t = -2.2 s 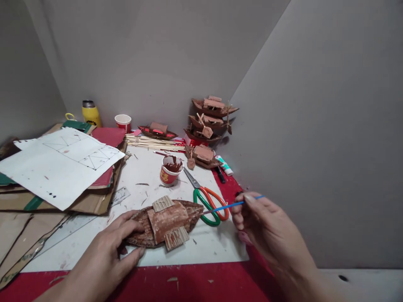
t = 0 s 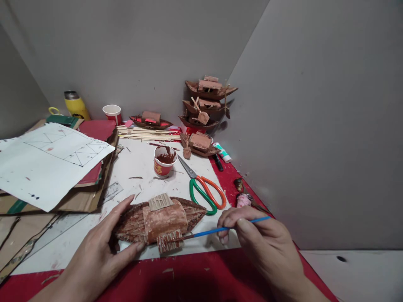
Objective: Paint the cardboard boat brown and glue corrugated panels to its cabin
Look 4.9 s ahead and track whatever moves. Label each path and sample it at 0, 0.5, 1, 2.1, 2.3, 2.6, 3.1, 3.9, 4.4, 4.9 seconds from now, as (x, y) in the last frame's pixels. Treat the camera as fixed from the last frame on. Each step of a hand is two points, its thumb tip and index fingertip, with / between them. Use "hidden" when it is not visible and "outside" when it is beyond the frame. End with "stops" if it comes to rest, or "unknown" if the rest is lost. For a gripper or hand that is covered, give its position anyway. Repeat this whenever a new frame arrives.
thin blue paintbrush: (224, 229) (228, 231) (230, 230) (232, 220) (241, 224) (238, 232) (237, 228) (240, 224) (239, 234) (233, 232)
left hand: (135, 238)/(130, 199) (136, 238)/(131, 199) (136, 238)/(133, 200) (137, 238)/(135, 202) (137, 238)/(135, 202) (139, 238)/(135, 202) (139, 239)/(136, 204) stops
right hand: (235, 219)/(225, 226) (241, 222)/(229, 228) (243, 224)/(232, 231) (247, 212)/(237, 218) (256, 215)/(244, 221) (254, 219)/(242, 225) (249, 222)/(237, 229) (251, 219)/(241, 225) (253, 222)/(241, 230) (249, 221)/(237, 229)

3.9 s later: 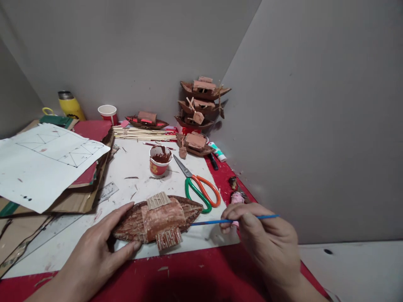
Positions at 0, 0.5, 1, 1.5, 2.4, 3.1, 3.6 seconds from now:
large brown cardboard boat with corrugated side panels: (160, 220) (161, 220) (161, 219) (161, 220) (159, 224) (156, 222) (152, 242)
thin blue paintbrush: (231, 221) (230, 230) (225, 229) (226, 228) (232, 164) (173, 149) (188, 150)
left hand: (135, 237)/(133, 204) (135, 239)/(132, 205) (135, 238)/(133, 204) (135, 238)/(132, 204) (131, 242)/(133, 208) (131, 230)/(128, 204) (120, 210)/(127, 199)
right hand: (242, 216)/(232, 221) (243, 218)/(233, 226) (240, 218)/(229, 226) (238, 222)/(227, 228) (247, 160)/(236, 162) (171, 145)/(172, 150) (192, 144)/(190, 149)

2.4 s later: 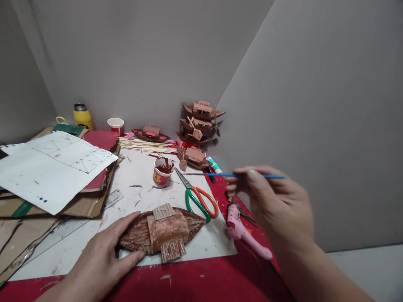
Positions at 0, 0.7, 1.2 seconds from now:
large brown cardboard boat with corrugated side panels: (164, 231) (163, 228) (159, 247)
thin blue paintbrush: (232, 175) (180, 160) (193, 162)
left hand: (138, 247)/(139, 214) (141, 234)/(135, 210) (132, 213)/(134, 205)
right hand: (243, 173)/(235, 174) (179, 157)/(178, 162) (197, 158)/(194, 162)

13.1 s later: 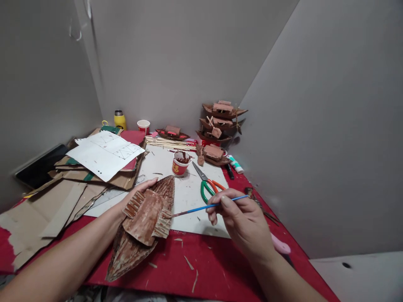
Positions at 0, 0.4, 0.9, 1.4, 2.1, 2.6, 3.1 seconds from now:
large brown cardboard boat with corrugated side panels: hidden (143, 226) (142, 226) (142, 223) hidden hidden (145, 214)
thin blue paintbrush: (208, 206) (212, 205) (214, 208) (219, 158) (190, 153) (190, 154) (202, 155)
right hand: (222, 197)/(215, 202) (226, 198)/(217, 202) (226, 201)/(217, 204) (223, 156)/(220, 159) (186, 148)/(186, 150) (186, 149)/(186, 152) (206, 148)/(208, 152)

